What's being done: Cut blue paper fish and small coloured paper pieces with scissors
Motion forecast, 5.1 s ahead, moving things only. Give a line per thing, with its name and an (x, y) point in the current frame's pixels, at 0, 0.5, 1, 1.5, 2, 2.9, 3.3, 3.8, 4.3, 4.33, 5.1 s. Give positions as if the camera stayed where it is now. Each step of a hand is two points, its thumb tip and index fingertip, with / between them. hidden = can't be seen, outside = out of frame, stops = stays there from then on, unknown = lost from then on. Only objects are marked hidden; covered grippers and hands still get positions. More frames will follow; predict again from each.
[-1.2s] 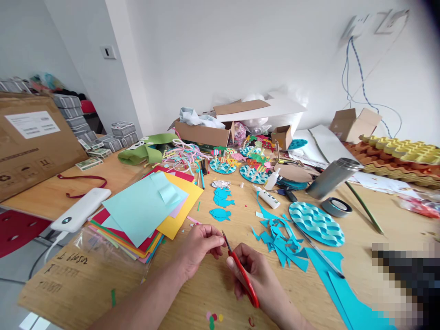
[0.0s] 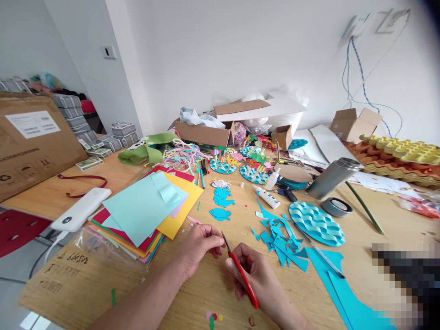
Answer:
red-handled scissors: (239, 268) (239, 268) (239, 268) (239, 268) (239, 266) (254, 254) (255, 254) (255, 254) (254, 254) (254, 254) (246, 253)
small red paper piece: (225, 240) (225, 239) (224, 240) (223, 239) (223, 239) (221, 303) stops
left hand: (225, 241)/(223, 242) (225, 238)/(223, 241) (224, 241)/(222, 242) (223, 239)/(222, 240) (223, 239)/(223, 240) (214, 279)/(220, 285) (201, 230)/(204, 235) (202, 235)/(200, 241) (199, 230)/(201, 233) (199, 229)/(201, 232) (229, 248)/(229, 252)
right hand: (220, 260)/(234, 268) (220, 261)/(234, 269) (219, 262)/(234, 268) (219, 262)/(234, 269) (220, 259)/(236, 266) (237, 239)/(247, 252) (240, 239)/(249, 253) (239, 239)/(249, 253) (238, 241)/(247, 253) (238, 241)/(247, 253) (229, 250)/(241, 248)

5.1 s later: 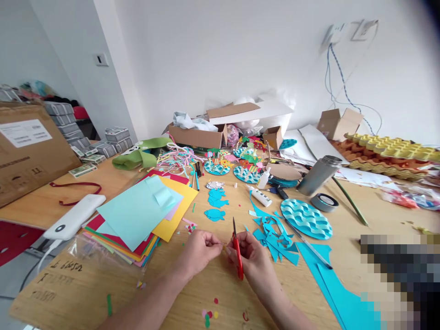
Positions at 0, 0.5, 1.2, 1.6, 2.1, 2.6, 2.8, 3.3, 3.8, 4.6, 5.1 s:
red-handled scissors: (238, 250) (238, 249) (234, 259) stops
small yellow paper piece: (224, 246) (225, 246) (219, 233) stops
left hand: (223, 247)/(223, 251) (224, 247)/(223, 249) (220, 233)/(218, 237) stops
right hand: (222, 248)/(234, 246) (222, 246)/(235, 248) (221, 249)/(224, 261) (221, 249)/(226, 260) (215, 253)/(227, 260) stops

